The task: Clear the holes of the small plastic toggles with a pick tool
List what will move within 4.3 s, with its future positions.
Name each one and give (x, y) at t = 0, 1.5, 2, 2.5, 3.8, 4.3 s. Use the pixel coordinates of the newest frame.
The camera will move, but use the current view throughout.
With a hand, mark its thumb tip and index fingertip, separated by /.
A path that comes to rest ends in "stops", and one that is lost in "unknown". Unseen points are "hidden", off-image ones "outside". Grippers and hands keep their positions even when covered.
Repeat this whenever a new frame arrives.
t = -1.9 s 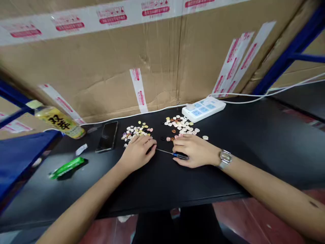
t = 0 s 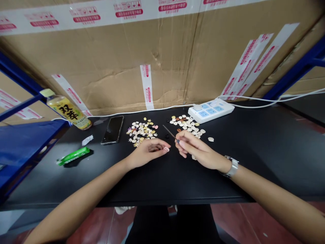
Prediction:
blue-handled metal pick tool: (175, 138) (176, 138) (179, 144) (179, 145) (178, 151) (177, 151)
small pink plastic toggle: (167, 149) (158, 143) (157, 142) (157, 142) (159, 145) (158, 145)
left hand: (168, 152)/(171, 148) (160, 147)/(164, 141) (160, 145)/(163, 140) (160, 145)/(163, 140) (162, 149)/(164, 149) (162, 148)/(164, 148)
right hand: (180, 142)/(178, 143) (182, 143)/(179, 142) (184, 149)/(179, 146) (184, 149)/(180, 148) (183, 154)/(179, 153) (180, 153)/(177, 153)

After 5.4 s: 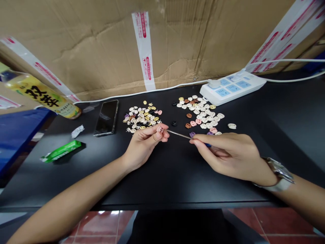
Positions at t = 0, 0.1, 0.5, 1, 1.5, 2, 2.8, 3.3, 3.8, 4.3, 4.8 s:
blue-handled metal pick tool: (191, 139) (192, 140) (190, 142) (190, 143) (190, 148) (187, 148) (187, 145) (190, 139) (190, 140) (189, 143) (187, 146)
small pink plastic toggle: (160, 130) (161, 131) (163, 134) (164, 136) (165, 137) (164, 135) (163, 135) (164, 131) (164, 131) (163, 135) (163, 134)
left hand: (163, 132)/(167, 129) (165, 135)/(168, 131) (168, 138)/(171, 134) (168, 140)/(172, 138) (169, 141)/(173, 140) (168, 139)/(172, 138) (168, 139)/(172, 137) (165, 133)/(172, 131) (166, 135)/(172, 131) (166, 138)/(171, 136) (165, 136)/(171, 138)
right hand: (198, 142)/(189, 141) (197, 143)/(189, 142) (196, 146)/(191, 147) (197, 147)/(192, 146) (200, 155)/(190, 149) (200, 155)/(188, 148) (194, 148)/(188, 145) (196, 142)/(191, 144) (195, 144)/(190, 145) (195, 148)/(191, 146) (192, 152)/(187, 148)

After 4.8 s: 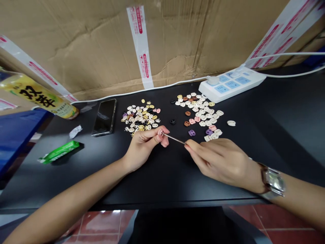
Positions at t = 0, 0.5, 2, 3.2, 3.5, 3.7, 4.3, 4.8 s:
blue-handled metal pick tool: (186, 144) (187, 140) (189, 142) (189, 145) (189, 138) (190, 138) (191, 139) (188, 142)
right hand: (191, 151)/(185, 147) (193, 145)/(189, 145) (195, 147)/(191, 148) (200, 150)/(190, 147) (193, 144)/(191, 148) (194, 143)/(191, 146) (195, 146)/(199, 153) (194, 147)/(191, 152)

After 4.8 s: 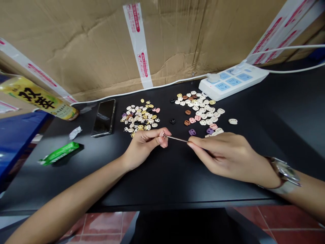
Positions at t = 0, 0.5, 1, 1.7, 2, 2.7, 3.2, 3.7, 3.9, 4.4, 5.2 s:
small pink plastic toggle: (162, 135) (161, 132) (163, 134) (163, 135) (164, 134) (157, 128) (162, 133) (160, 132) (160, 132) (160, 132) (161, 129)
left hand: (164, 138)/(170, 138) (165, 136)/(170, 135) (166, 137)/(171, 140) (167, 138)/(170, 140) (166, 137)/(171, 139) (160, 129)/(166, 129) (165, 137)/(173, 135) (164, 136)/(171, 135) (164, 135)/(169, 136) (165, 133)/(171, 134) (163, 132)/(170, 133)
right hand: (194, 147)/(192, 152) (190, 154)/(184, 149) (194, 144)/(191, 147) (192, 145)/(193, 154) (193, 147)/(192, 154) (197, 141)/(195, 147) (196, 145)/(196, 153) (193, 147)/(189, 150) (190, 148)/(188, 151) (187, 151)/(183, 146) (191, 143)/(191, 149)

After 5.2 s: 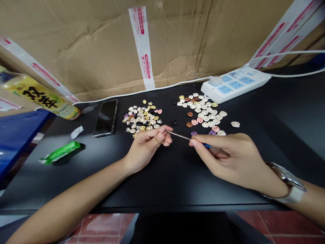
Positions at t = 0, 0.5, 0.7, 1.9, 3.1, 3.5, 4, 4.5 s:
left hand: (166, 133)/(173, 135) (167, 133)/(173, 135) (167, 134)/(173, 137) (167, 132)/(170, 139) (167, 136)/(173, 137) (168, 135)/(174, 137) (171, 138)/(173, 146) (171, 136)/(173, 146)
right hand: (194, 145)/(194, 151) (194, 146)/(191, 150) (195, 147)/(190, 150) (190, 142)/(186, 147) (197, 144)/(197, 149) (197, 146)/(198, 150) (197, 146)/(201, 156) (199, 146)/(196, 152)

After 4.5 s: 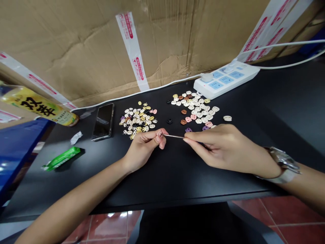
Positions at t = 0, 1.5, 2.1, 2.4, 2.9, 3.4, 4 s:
blue-handled metal pick tool: (184, 138) (183, 135) (178, 139) (182, 135) (181, 129) (180, 132) hidden
small pink plastic toggle: (159, 134) (157, 131) (155, 128) (157, 129) (149, 123) (158, 128) (171, 144)
left hand: (165, 135)/(167, 144) (163, 133)/(164, 145) (160, 131)/(164, 137) (160, 131)/(166, 130) (151, 127)/(157, 122) (160, 133)/(161, 128) (171, 146)/(170, 151)
right hand: (190, 142)/(189, 148) (185, 140)/(184, 146) (183, 143)/(177, 139) (188, 138)/(186, 141) (185, 133)/(185, 137) (183, 135)/(178, 134) (177, 146)/(174, 149)

